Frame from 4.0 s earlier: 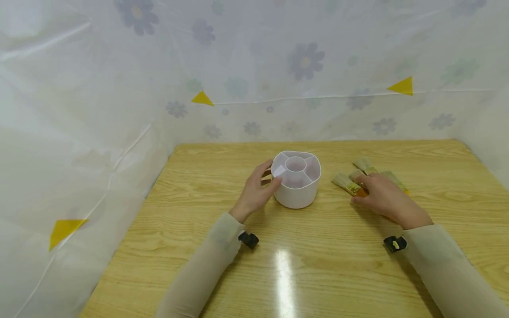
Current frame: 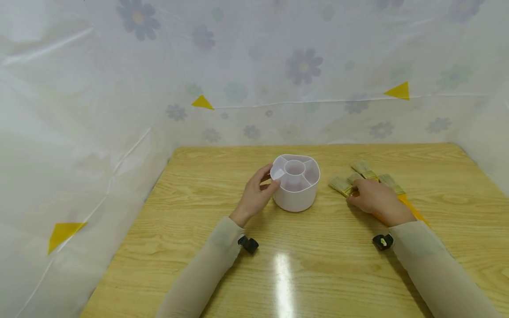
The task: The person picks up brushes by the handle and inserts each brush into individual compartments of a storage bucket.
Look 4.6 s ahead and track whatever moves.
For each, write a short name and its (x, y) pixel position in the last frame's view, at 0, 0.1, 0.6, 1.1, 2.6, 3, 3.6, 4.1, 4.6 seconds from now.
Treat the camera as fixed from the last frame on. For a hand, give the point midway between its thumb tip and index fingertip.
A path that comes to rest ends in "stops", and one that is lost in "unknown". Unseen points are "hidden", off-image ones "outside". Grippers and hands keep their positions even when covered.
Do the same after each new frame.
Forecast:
orange-handled paintbrush: (351, 193) (351, 193) (350, 191) (351, 187) (349, 179) (349, 177) (346, 177) stops
right hand: (351, 193) (351, 194) (351, 194) (351, 190) (348, 178) (347, 175) (344, 174) stops

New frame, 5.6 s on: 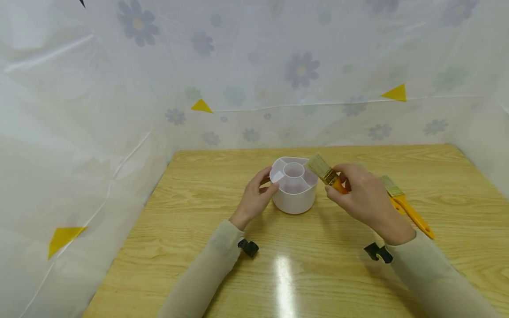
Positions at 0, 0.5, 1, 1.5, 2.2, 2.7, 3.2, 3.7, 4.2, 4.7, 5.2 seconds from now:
orange-handled paintbrush: (335, 182) (332, 183) (324, 180) (314, 177) (306, 169) (297, 163) (291, 159) (287, 157) (285, 156) (285, 161) (286, 166)
right hand: (333, 180) (329, 180) (321, 178) (312, 175) (304, 167) (294, 161) (288, 157) (284, 154) (282, 153) (282, 157) (283, 163)

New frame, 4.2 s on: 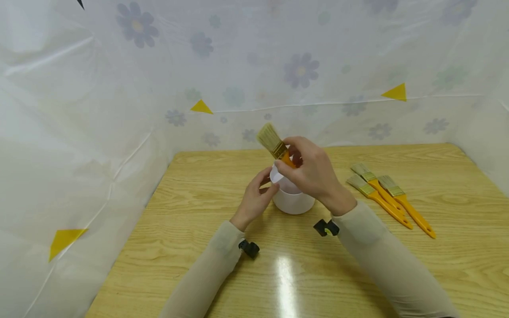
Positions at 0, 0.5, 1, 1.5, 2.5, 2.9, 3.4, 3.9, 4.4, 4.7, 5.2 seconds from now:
orange-handled paintbrush: (285, 156) (285, 162) (286, 167) (287, 171) (287, 175) (287, 178) (286, 180) stops
right hand: (281, 154) (281, 158) (283, 163) (284, 167) (284, 171) (283, 174) (282, 176) stops

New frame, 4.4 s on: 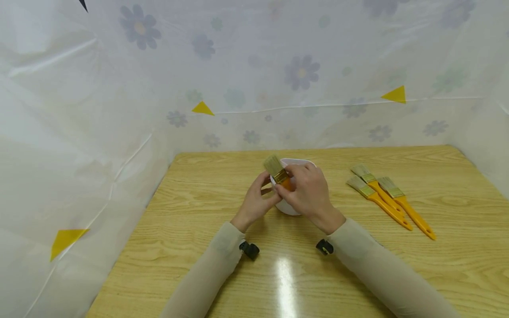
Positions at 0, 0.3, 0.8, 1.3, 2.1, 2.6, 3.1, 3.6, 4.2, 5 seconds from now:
right hand: (283, 178) (282, 179) (283, 180) (288, 178) (310, 172) (326, 169) (339, 165) (354, 159) (362, 156) (363, 159)

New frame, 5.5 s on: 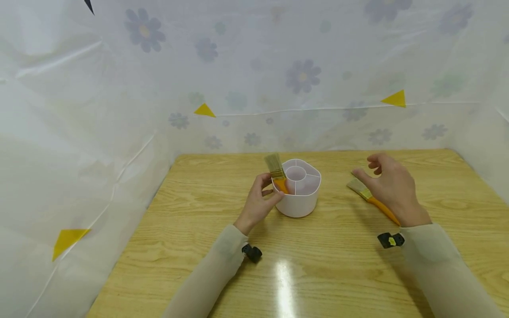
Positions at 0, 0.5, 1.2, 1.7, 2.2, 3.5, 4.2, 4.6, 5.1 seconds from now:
right hand: (363, 166) (362, 173) (360, 178) (360, 185) (362, 188) (362, 193) stops

